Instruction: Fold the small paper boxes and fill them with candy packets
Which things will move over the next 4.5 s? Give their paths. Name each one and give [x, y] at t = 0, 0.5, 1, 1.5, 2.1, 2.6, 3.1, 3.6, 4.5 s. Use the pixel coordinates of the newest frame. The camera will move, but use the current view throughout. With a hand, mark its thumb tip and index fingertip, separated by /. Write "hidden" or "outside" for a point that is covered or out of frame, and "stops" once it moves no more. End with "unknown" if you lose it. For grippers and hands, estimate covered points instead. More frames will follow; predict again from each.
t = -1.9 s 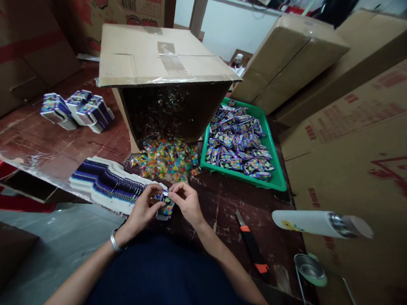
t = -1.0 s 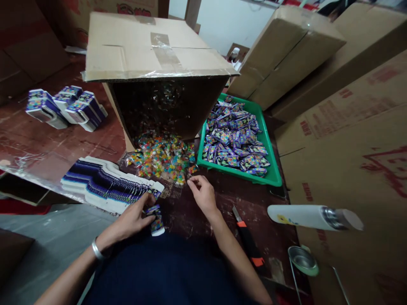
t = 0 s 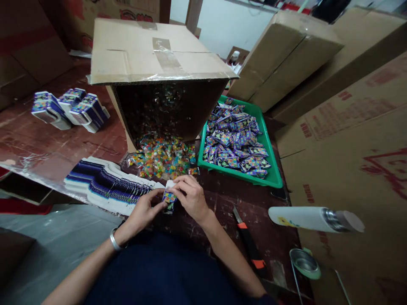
small purple printed paper box: [169, 199] [171, 203] [170, 202] [183, 187] [262, 132] stops
small purple printed paper box: hidden hidden hidden hidden [151, 197] [154, 201] [159, 204] [162, 200] [160, 206]
left hand: [205, 204]/[207, 194] [209, 202]/[207, 193] [204, 202]/[203, 191] [199, 200]/[201, 187] [184, 204]/[184, 188] [190, 204]/[188, 206] [198, 206]/[206, 195] [200, 198]/[195, 186] [198, 202]/[195, 193]
right hand: [208, 190]/[210, 195] [211, 194]/[211, 196] [208, 191]/[212, 194] [222, 185]/[223, 184] [207, 189]/[204, 187] [202, 190]/[205, 191] [201, 206]/[201, 194] [207, 194]/[208, 191] [201, 193]/[205, 194]

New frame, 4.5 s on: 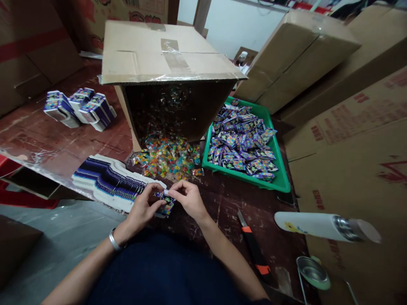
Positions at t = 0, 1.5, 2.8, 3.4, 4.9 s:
small purple printed paper box: [165, 204] [174, 200] [172, 203] [189, 182] hidden
left hand: [202, 201]/[200, 193] [211, 206]/[210, 201] [207, 202]/[210, 189] [202, 196]/[202, 185] [199, 206]/[194, 205]
right hand: [206, 192]/[209, 193] [215, 189]/[217, 193] [212, 191]/[215, 197] [236, 181]/[234, 183] [210, 190]/[213, 194]

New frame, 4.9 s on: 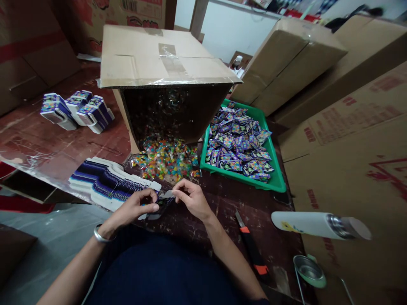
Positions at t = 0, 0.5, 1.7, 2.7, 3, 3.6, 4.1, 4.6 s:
small purple printed paper box: [160, 202] [163, 206] [168, 206] [164, 206] [164, 217] [169, 201] [171, 197] [170, 191]
clear packet of colorful candy: [195, 174] [195, 174] [195, 174] [195, 174] [195, 172] [184, 188] [174, 188] [172, 184]
left hand: [197, 209]/[192, 207] [203, 211]/[209, 203] [205, 204]/[204, 192] [201, 204]/[204, 194] [196, 216]/[196, 205] [204, 209]/[204, 202] [207, 205]/[206, 199] [205, 202]/[204, 195]
right hand: [209, 192]/[211, 196] [202, 212]/[203, 201] [209, 193]/[208, 193] [207, 196]/[208, 202] [233, 177]/[230, 172] [222, 185]/[224, 187] [214, 188]/[215, 192] [214, 184]/[214, 189]

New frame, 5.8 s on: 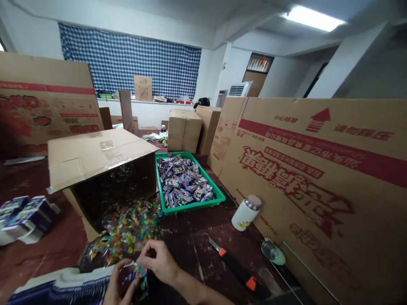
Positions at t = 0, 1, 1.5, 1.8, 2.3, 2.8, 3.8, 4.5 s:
small purple printed paper box: [139, 276] [134, 292] [181, 161] hidden hidden hidden hidden hidden
small purple printed paper box: hidden hidden [126, 284] [126, 284] outside outside outside outside
left hand: [176, 275]/[168, 263] [182, 270]/[179, 260] [160, 290]/[161, 281] unknown
right hand: [172, 263]/[179, 260] [183, 264]/[184, 264] [218, 166]/[220, 168] [186, 221]/[188, 222] [167, 270]/[166, 267] [167, 258]/[171, 261] [171, 260]/[176, 243] [172, 259]/[178, 259]

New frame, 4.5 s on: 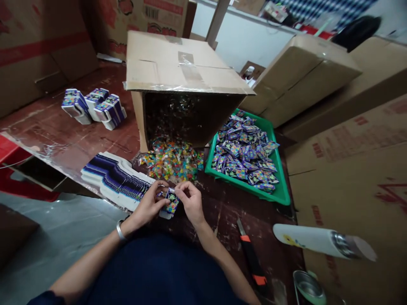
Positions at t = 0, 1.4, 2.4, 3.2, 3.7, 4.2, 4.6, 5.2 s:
small purple printed paper box: [169, 202] [173, 197] [180, 188] [185, 194] [182, 192] [183, 192] [257, 120] hidden
clear packet of colorful candy: hidden [195, 165] [187, 177] hidden hidden hidden hidden hidden
left hand: [207, 201]/[205, 189] [208, 205]/[208, 200] [214, 197]/[215, 190] [218, 199]/[217, 192] [212, 198]/[212, 187] [215, 196]/[214, 190] [189, 197]/[188, 193] [192, 195]/[190, 191]
right hand: [212, 192]/[216, 195] [234, 172]/[232, 175] [229, 182]/[229, 186] [221, 192]/[220, 195] [218, 189]/[221, 189] [219, 194]/[218, 195] [308, 147]/[305, 149] [221, 191]/[220, 186]

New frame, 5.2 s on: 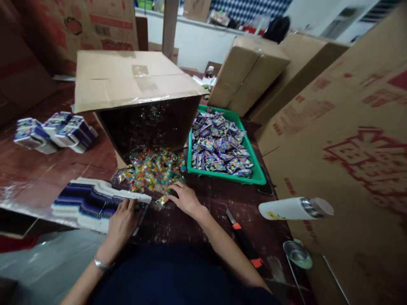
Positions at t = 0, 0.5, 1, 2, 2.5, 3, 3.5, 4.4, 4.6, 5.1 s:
small purple printed paper box: [140, 213] [129, 220] [126, 224] [117, 237] [134, 236] [118, 248] [132, 237] [127, 224] [129, 216] [136, 223]
clear packet of colorful candy: [162, 202] [154, 212] hidden hidden hidden hidden hidden [158, 212] [162, 201] hidden
left hand: [176, 210]/[174, 206] [169, 213]/[165, 209] [170, 215]/[166, 208] [187, 212]/[191, 211] [194, 213]/[192, 202] [192, 215]/[187, 201] [192, 214]/[191, 203] [172, 218]/[173, 210] [175, 213]/[175, 206] [193, 216]/[188, 200]
right hand: [205, 198]/[203, 193] [196, 202]/[193, 196] [184, 200]/[184, 201] [192, 212]/[195, 200] [196, 205]/[196, 202] [190, 205]/[195, 206] [194, 204]/[196, 209] [196, 205]/[195, 204] [201, 196]/[202, 195] [194, 200]/[190, 198]

